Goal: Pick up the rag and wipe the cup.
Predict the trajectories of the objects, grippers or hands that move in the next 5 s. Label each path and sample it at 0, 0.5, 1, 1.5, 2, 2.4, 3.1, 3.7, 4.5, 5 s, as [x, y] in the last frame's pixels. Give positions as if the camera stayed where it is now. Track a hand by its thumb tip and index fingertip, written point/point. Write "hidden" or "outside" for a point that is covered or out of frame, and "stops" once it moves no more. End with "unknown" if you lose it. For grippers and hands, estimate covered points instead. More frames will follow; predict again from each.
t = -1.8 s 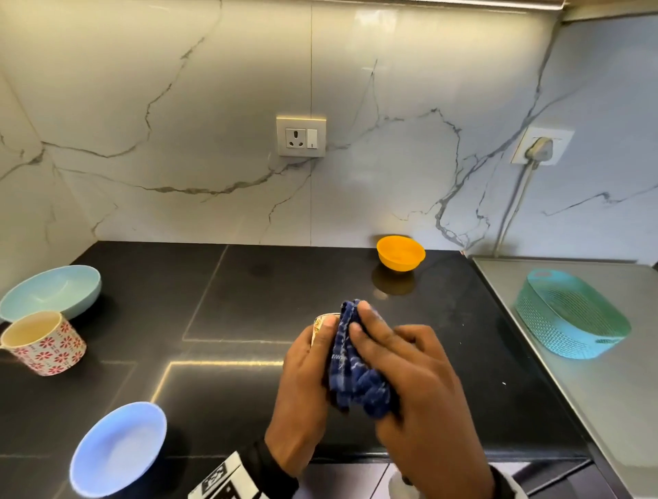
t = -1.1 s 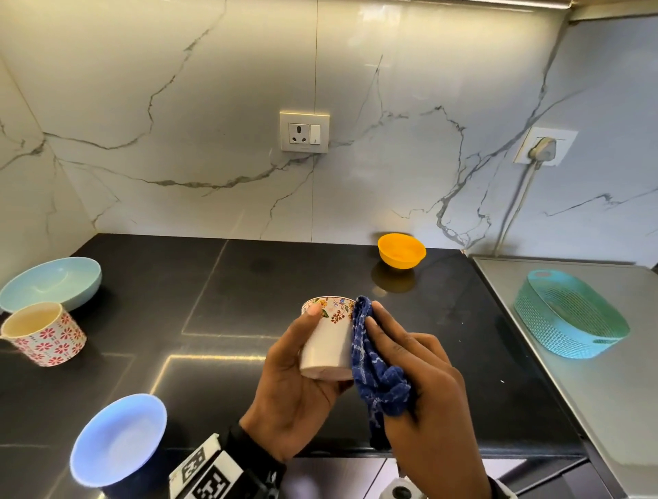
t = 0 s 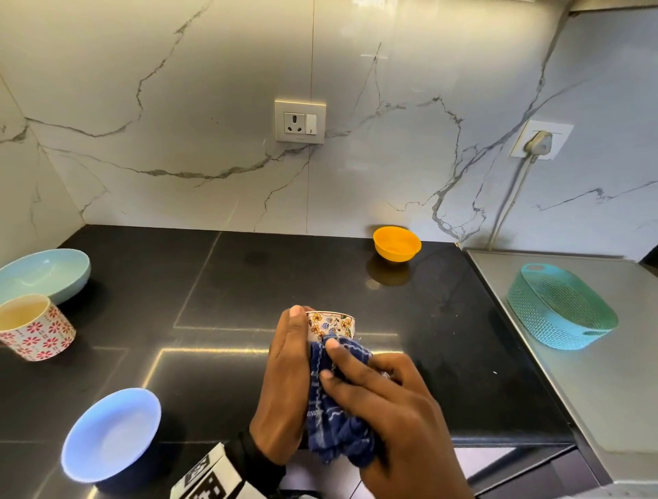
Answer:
small white cup with floral band: [330, 329] [332, 328] [325, 342] [326, 330] [327, 321] [336, 336] [320, 348] [322, 329] [336, 344] [339, 350]
blue checked rag: [335, 406] [344, 401] [361, 399] [350, 400] [353, 390] [347, 418] [364, 402] [347, 395] [361, 406] [360, 439]
left hand: [304, 296]/[330, 324] [310, 310]/[328, 321] [323, 311]/[351, 324] [307, 301]/[337, 319] [298, 316]/[335, 314] [300, 325]/[340, 329] [319, 308]/[352, 334] [313, 305]/[382, 346] [332, 329]/[382, 373] [337, 333]/[360, 345]
right hand: [337, 412]/[320, 368] [341, 413]/[328, 362] [348, 402]/[351, 339] [346, 395]/[334, 352] [348, 405]/[333, 354] [336, 418]/[323, 378] [357, 407]/[364, 355] [340, 399]/[350, 346] [356, 406]/[357, 361] [355, 425]/[353, 382]

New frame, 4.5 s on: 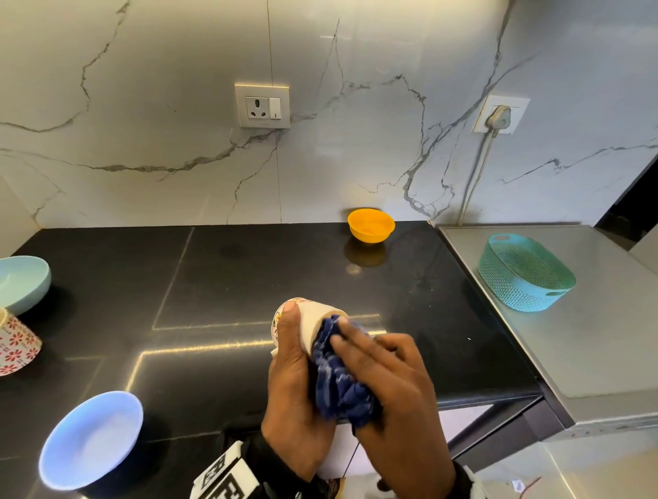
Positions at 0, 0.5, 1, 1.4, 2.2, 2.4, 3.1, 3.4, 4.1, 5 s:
small white cup with floral band: [311, 323] [316, 330] [341, 366] [331, 396] [336, 369] [333, 366] [332, 371] [325, 359] [323, 352] [317, 340]
blue checked rag: [339, 379] [341, 410] [413, 387] [371, 424] [406, 445] [449, 411] [370, 416] [340, 420] [332, 406] [341, 387]
left hand: [307, 309]/[359, 347] [311, 312]/[337, 323] [373, 415]/[350, 334] [364, 439]/[377, 363] [362, 403]/[351, 333] [360, 418]/[331, 329] [325, 345]/[354, 342] [304, 338]/[327, 339] [321, 329]/[326, 327] [309, 312]/[317, 318]
right hand: [333, 379]/[333, 337] [335, 397]/[331, 358] [407, 403]/[386, 345] [372, 424]/[351, 376] [387, 435]/[408, 399] [465, 390]/[473, 370] [365, 442]/[373, 386] [332, 478]/[325, 387] [301, 443]/[310, 375] [347, 371]/[339, 340]

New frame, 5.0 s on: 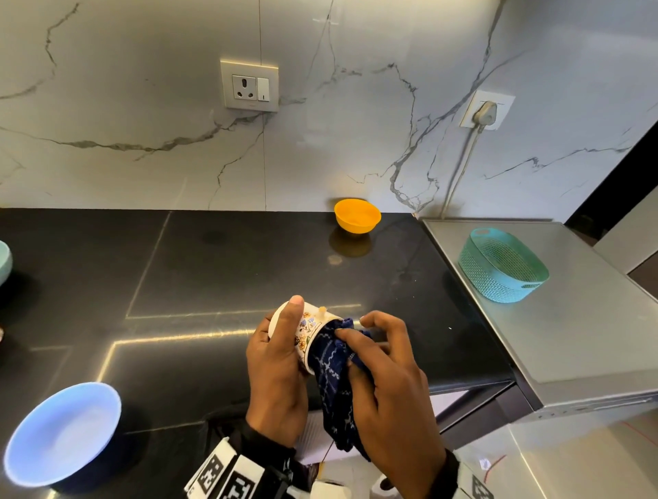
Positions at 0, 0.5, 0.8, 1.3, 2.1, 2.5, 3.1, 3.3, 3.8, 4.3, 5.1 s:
small white cup with floral band: [308, 329] [304, 331] [311, 333] [305, 342] [316, 347] [320, 351] [314, 343] [320, 344] [323, 330] [332, 344] [296, 357]
blue checked rag: [335, 376] [333, 356] [340, 358] [340, 385] [337, 363] [350, 366] [338, 374] [350, 362] [359, 399] [363, 377] [384, 376]
left hand: [301, 300]/[308, 307] [292, 299]/[302, 303] [299, 303]/[305, 303] [291, 312]/[299, 318] [298, 317]/[307, 319] [304, 324]/[313, 329] [281, 325]/[304, 326] [312, 323]/[309, 327] [309, 312]/[326, 298] [325, 324]/[317, 322] [279, 337]/[298, 332]
right hand: [341, 360]/[333, 329] [328, 390]/[325, 330] [335, 381]/[326, 335] [337, 390]/[322, 344] [333, 377]/[324, 344] [337, 378]/[335, 354] [335, 397]/[338, 370] [338, 370]/[343, 362] [347, 398]/[360, 383] [347, 374]/[344, 358] [389, 364]/[404, 329]

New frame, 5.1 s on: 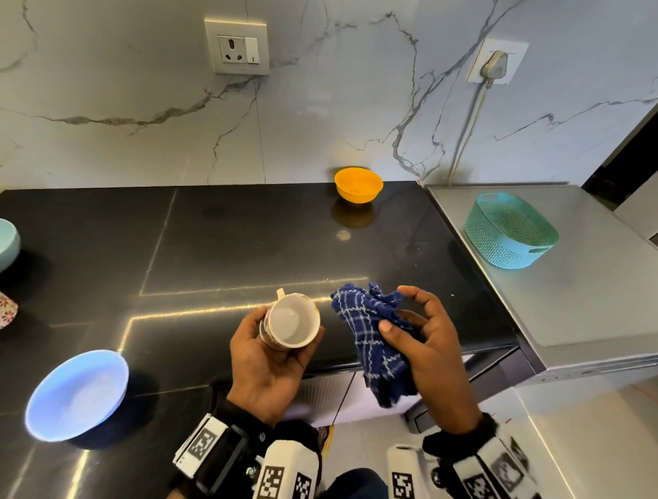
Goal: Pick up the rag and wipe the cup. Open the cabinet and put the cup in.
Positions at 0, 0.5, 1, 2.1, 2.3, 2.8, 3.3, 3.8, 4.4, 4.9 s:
small white cup with floral band: [290, 322] [284, 341] [315, 323] outside outside outside outside outside outside hidden
blue checked rag: [375, 337] [336, 311] [345, 306] hidden hidden hidden hidden hidden hidden [355, 303]
left hand: [271, 303]/[292, 298] [268, 324]/[290, 320] [304, 300]/[323, 298] outside outside outside outside outside outside [293, 213]/[291, 224]
right hand: [380, 326]/[396, 292] [344, 324]/[336, 307] [347, 325]/[340, 301] outside outside outside outside outside outside [369, 185]/[373, 158]

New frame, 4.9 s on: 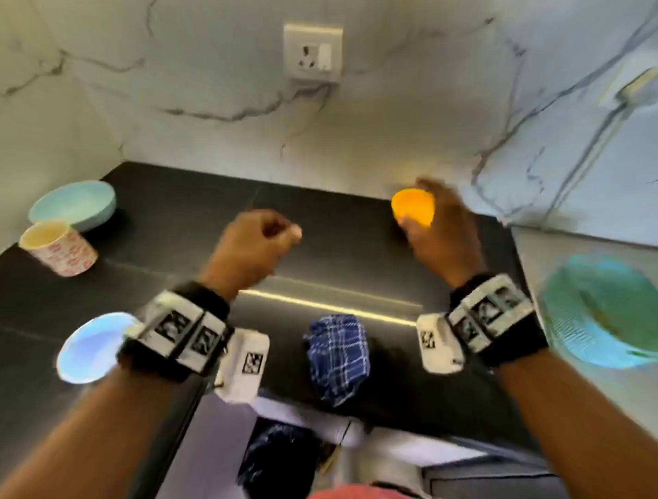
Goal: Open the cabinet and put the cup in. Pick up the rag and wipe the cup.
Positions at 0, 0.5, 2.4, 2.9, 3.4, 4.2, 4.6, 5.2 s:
blue checked rag: [337, 355] [331, 355] hidden [242, 348] [326, 324] [460, 453] [332, 338] [226, 218]
cream mug with red flowers: [60, 248] [60, 248] [46, 246] [104, 243] [200, 238] [441, 298] [375, 232] [310, 170]
left hand: [298, 239]/[293, 251] [331, 372]/[327, 370] [67, 258]/[0, 251] unknown
right hand: [397, 223]/[412, 192] [345, 366]/[351, 362] unknown

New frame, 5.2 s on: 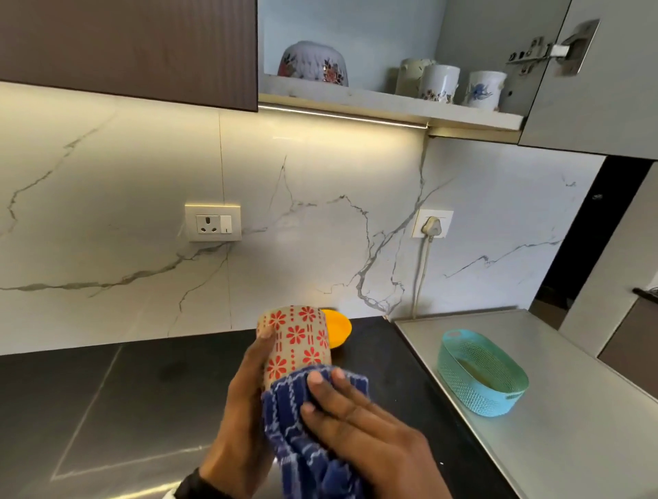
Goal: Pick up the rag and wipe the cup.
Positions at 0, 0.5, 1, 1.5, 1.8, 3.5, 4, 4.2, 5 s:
blue checked rag: [308, 437] [319, 471] outside outside [385, 443] outside outside outside outside
cream mug with red flowers: [295, 350] [297, 359] [317, 389] [340, 395] [332, 435] [305, 419] [327, 401] [328, 420] [321, 424]
left hand: [279, 336]/[328, 348] [268, 336]/[325, 345] [297, 376]/[341, 367] [310, 370]/[352, 384] [339, 405]/[366, 385] [282, 399]/[334, 380] [316, 394]/[333, 375] [318, 408]/[354, 392] [298, 395]/[351, 410]
right hand: [306, 458]/[295, 403] [314, 488]/[317, 423] outside/[342, 471] outside/[347, 472] [373, 475]/[393, 401] [363, 494]/[399, 462] outside/[350, 457] outside/[382, 442] outside

